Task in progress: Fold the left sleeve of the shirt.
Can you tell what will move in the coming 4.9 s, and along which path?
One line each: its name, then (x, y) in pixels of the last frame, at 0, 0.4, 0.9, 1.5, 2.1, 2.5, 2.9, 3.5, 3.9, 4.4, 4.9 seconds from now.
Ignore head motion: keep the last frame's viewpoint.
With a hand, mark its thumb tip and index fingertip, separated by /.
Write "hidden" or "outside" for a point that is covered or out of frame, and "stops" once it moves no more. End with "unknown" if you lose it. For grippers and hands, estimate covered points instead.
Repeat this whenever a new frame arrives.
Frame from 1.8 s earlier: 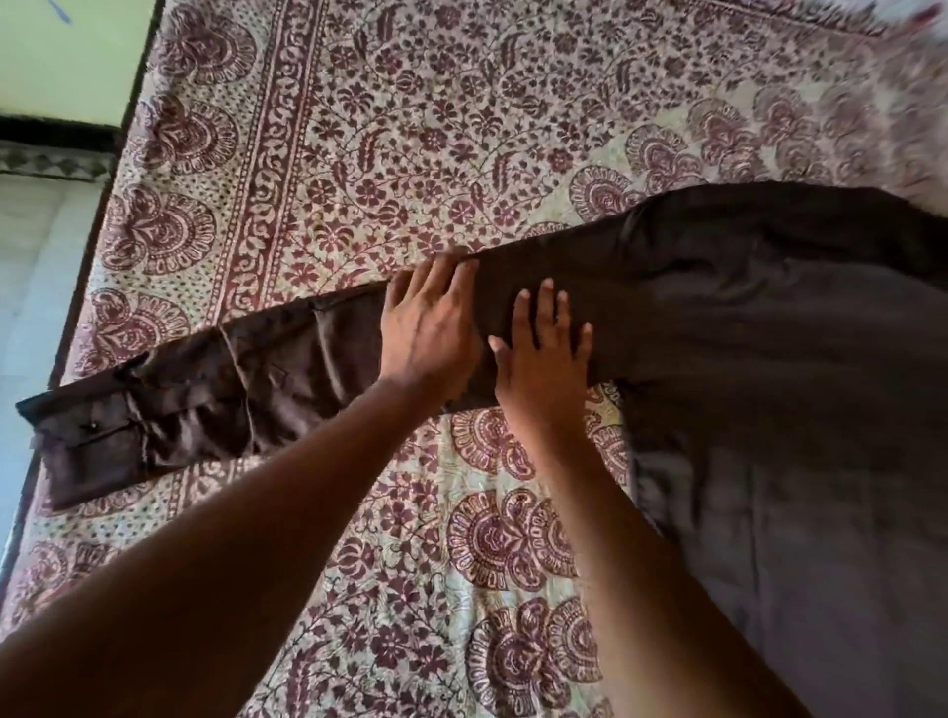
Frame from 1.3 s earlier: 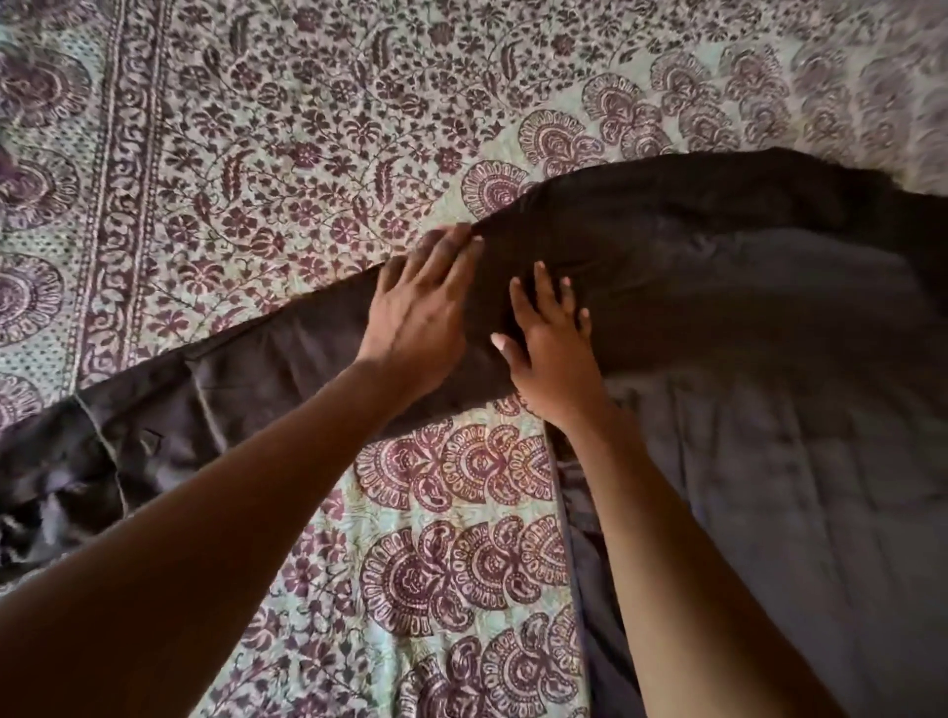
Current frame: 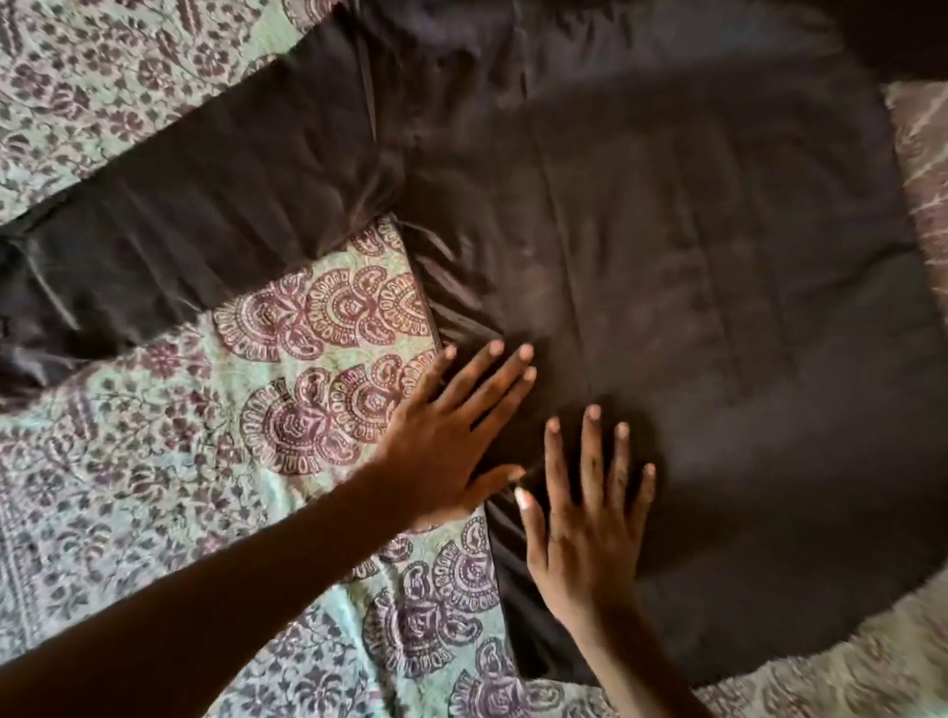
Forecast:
dark brown long-sleeved shirt: (667, 266) (667, 266) (667, 266) (667, 266) (667, 266) (667, 266) (667, 266) (667, 266) (553, 187) (636, 208) (617, 274)
left hand: (519, 460)/(520, 368) (565, 472)/(551, 389) (592, 628)/(572, 551) (650, 603)/(625, 521) (615, 604)/(592, 526) (539, 653)/(509, 589) (185, 529)/(131, 480) outside (118, 450)/(13, 379) (264, 278)/(233, 225) (663, 85)/(648, 64)
right hand: (529, 489)/(565, 428) (606, 555)/(649, 499) (637, 562)/(678, 497) (800, 524)/(851, 464) (714, 595)/(759, 517) (595, 647)/(607, 568) (310, 509)/(309, 434) outside/(25, 364) (87, 294)/(73, 265) (542, 257)/(531, 218) (907, 125)/(900, 109)

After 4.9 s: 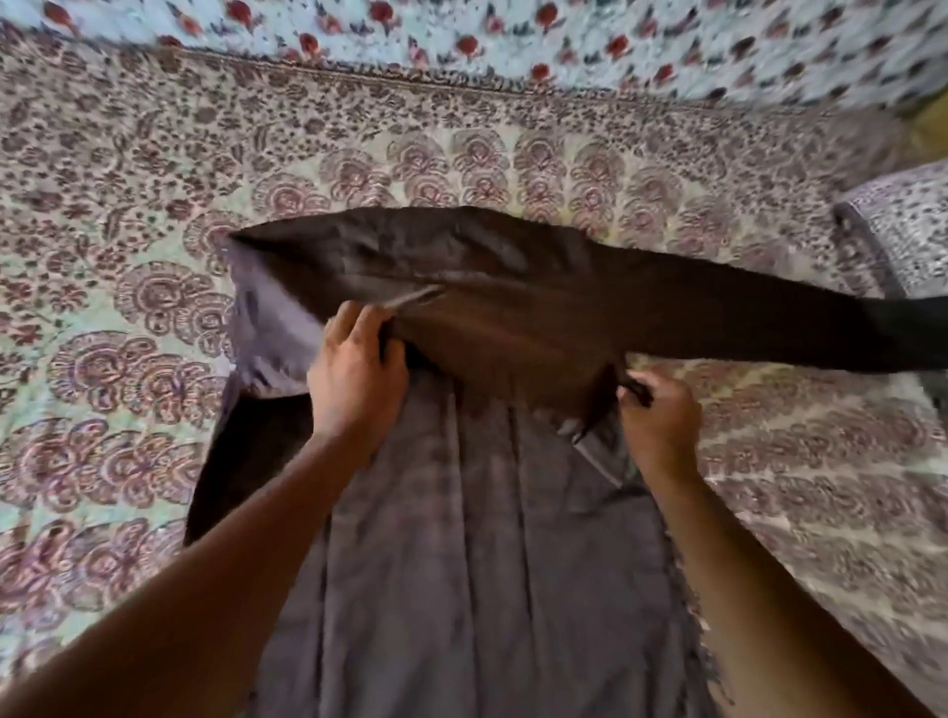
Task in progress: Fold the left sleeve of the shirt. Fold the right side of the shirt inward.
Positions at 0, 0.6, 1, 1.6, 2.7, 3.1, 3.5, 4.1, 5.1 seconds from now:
dark brown long-sleeved shirt: (459, 459) (455, 414) (463, 423) (476, 437) (501, 470) (493, 474) (479, 481) stops
left hand: (389, 344)/(387, 327) (507, 314)/(498, 309) (527, 339)/(522, 332) (391, 438)/(383, 405) outside outside outside outside (407, 650)/(388, 535)
right hand: (623, 393)/(622, 379) (711, 297)/(710, 267) (626, 314)/(632, 295) (544, 347)/(558, 321) outside outside (247, 653)/(258, 564) (282, 614)/(299, 529) (471, 473)/(488, 440)

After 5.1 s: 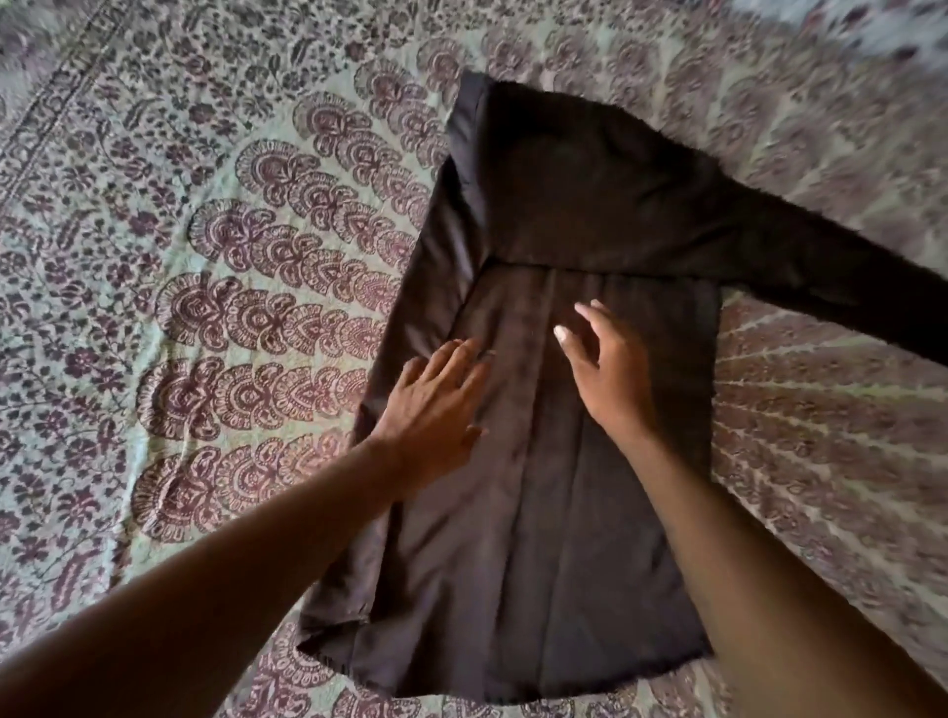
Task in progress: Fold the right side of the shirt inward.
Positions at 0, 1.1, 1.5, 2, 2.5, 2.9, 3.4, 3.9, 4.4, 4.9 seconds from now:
dark brown long-sleeved shirt: (555, 355) (548, 326) (573, 333) (553, 354) (553, 355) (557, 351) (559, 344) (553, 340) (555, 319) (562, 310)
left hand: (472, 449)/(479, 359) (647, 358)/(650, 255) (603, 216)/(581, 228) (445, 367)/(466, 342) (415, 397)/(431, 337) (394, 426)/(411, 356) (398, 440)/(414, 372) (485, 260)/(500, 183) (496, 136)/(462, 102) (456, 135)/(460, 108)
right hand: (560, 331)/(578, 313) (804, 255)/(820, 262) (595, 396)/(587, 375) (510, 534)/(492, 488) (473, 589)/(460, 542) (457, 626)/(439, 572) (440, 551)/(451, 524) (450, 384)/(472, 329) stops

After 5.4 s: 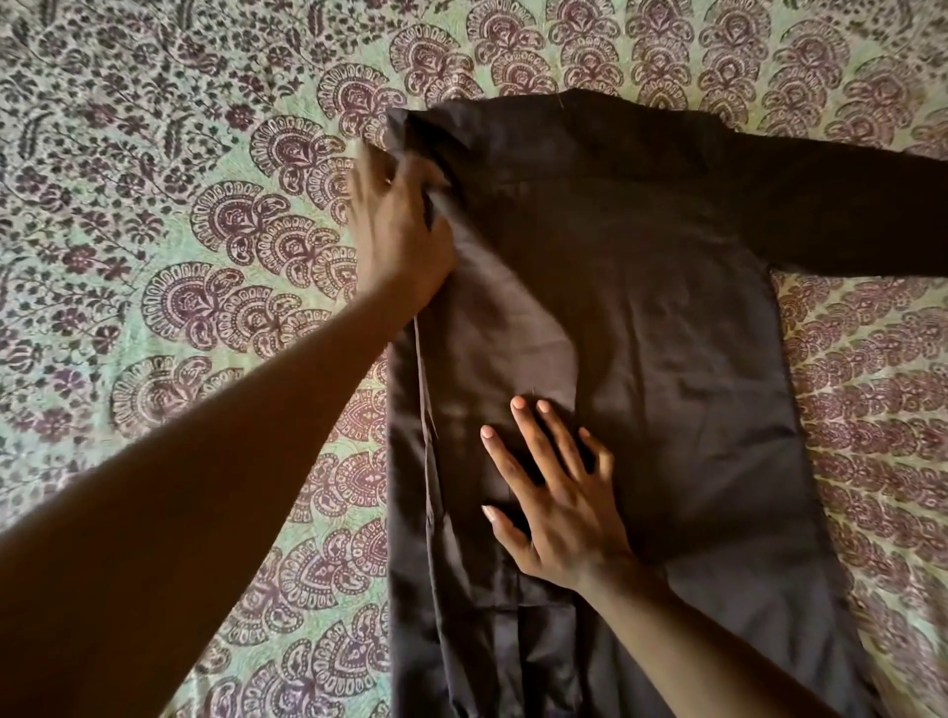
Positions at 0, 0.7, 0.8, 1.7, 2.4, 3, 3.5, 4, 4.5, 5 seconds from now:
left hand: (435, 224)/(433, 185) (464, 325)/(457, 226) (464, 325)/(457, 224) (425, 218)/(391, 194) (377, 228)/(370, 218) (410, 236)/(415, 208) (438, 248)/(423, 172) (451, 244)/(423, 165) (432, 201)/(447, 154) (438, 207)/(423, 158)
right hand: (490, 506)/(494, 428) (495, 367)/(507, 313) (510, 351)/(527, 304) (529, 307)/(538, 320) (513, 342)/(523, 309) (505, 337)/(509, 292) (509, 327)/(533, 286) (537, 337)/(559, 300) (550, 325)/(565, 308) (549, 331)/(564, 314)

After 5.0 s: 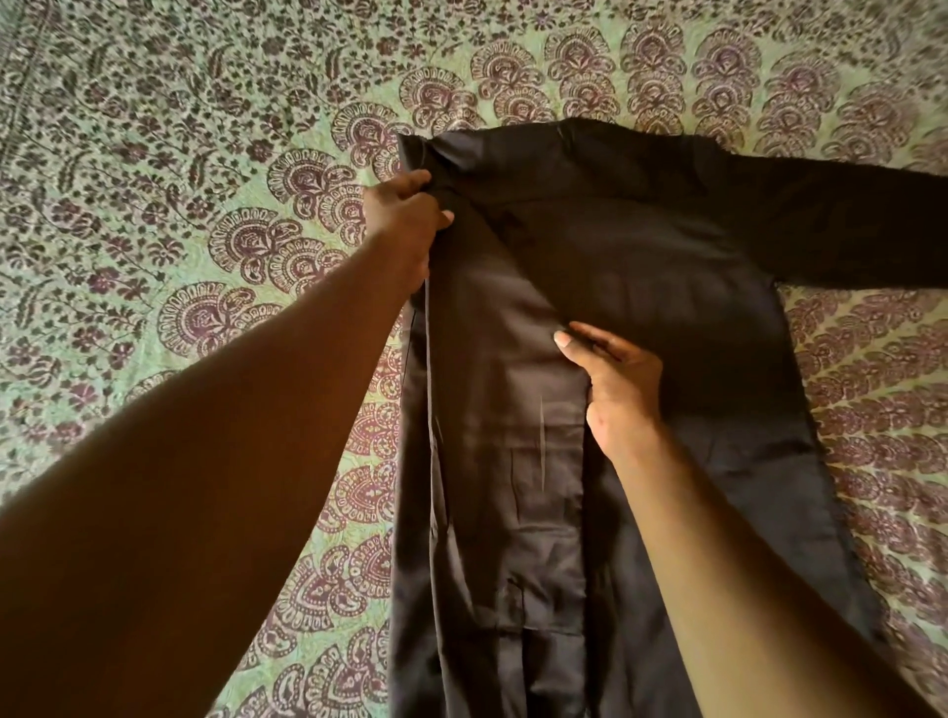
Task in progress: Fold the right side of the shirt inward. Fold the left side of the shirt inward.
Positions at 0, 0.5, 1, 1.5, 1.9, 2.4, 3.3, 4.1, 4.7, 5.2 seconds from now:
dark brown long-sleeved shirt: (600, 400) (597, 408) (606, 417) (602, 409) (602, 409) (602, 409) (602, 409) (651, 355) (580, 419) (567, 419)
left hand: (441, 226)/(428, 182) (490, 376)/(478, 295) (482, 463)/(470, 423) (483, 617)/(481, 495) outside/(473, 551) outside/(472, 552) (939, 396)/(924, 291) outside (894, 258)/outside (588, 251)/(580, 256)
right hand: (552, 345)/(567, 329) (567, 358)/(591, 335) (532, 456)/(544, 416) (543, 686)/(544, 574) outside/(519, 636) outside/(528, 716) outside outside (907, 429)/outside (739, 302)/(723, 313)

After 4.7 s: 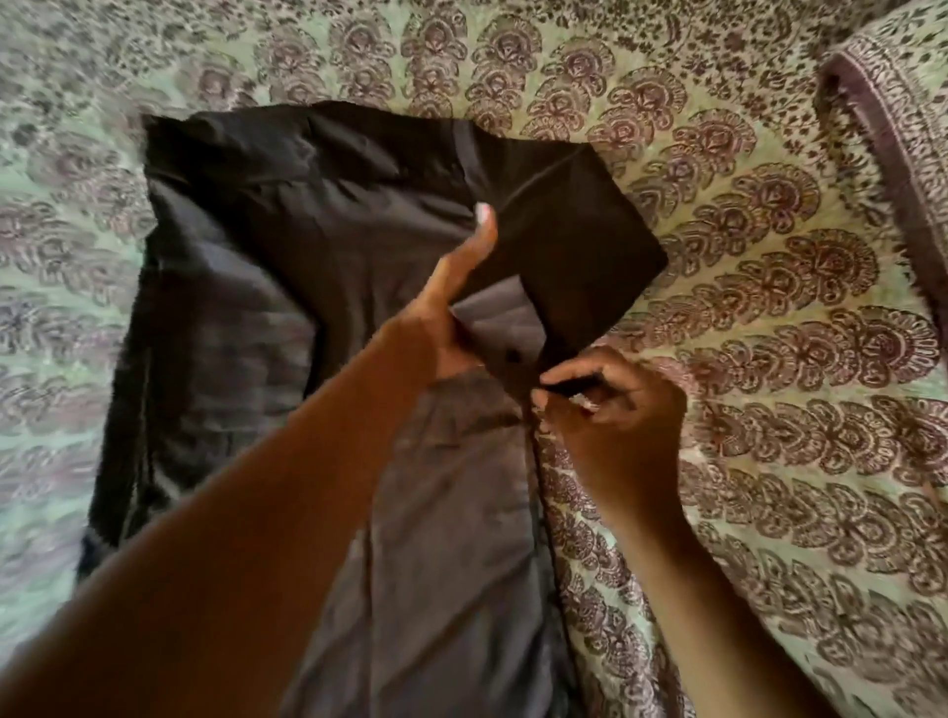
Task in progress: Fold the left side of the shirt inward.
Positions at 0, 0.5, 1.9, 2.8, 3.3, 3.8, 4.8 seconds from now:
dark brown long-sleeved shirt: (348, 400) (361, 402) (346, 392) (336, 414) (326, 409) (318, 406) (316, 403)
left hand: (517, 229)/(535, 297) (190, 221)/(212, 229) (242, 239)/(249, 223) (351, 387)/(369, 369) (379, 500)/(389, 456) (391, 531)/(389, 442) (430, 502)/(435, 437)
right hand: (537, 395)/(544, 385) (379, 273)/(416, 288) (328, 326)/(367, 290) (405, 641)/(420, 608) outside/(442, 649) outside outside

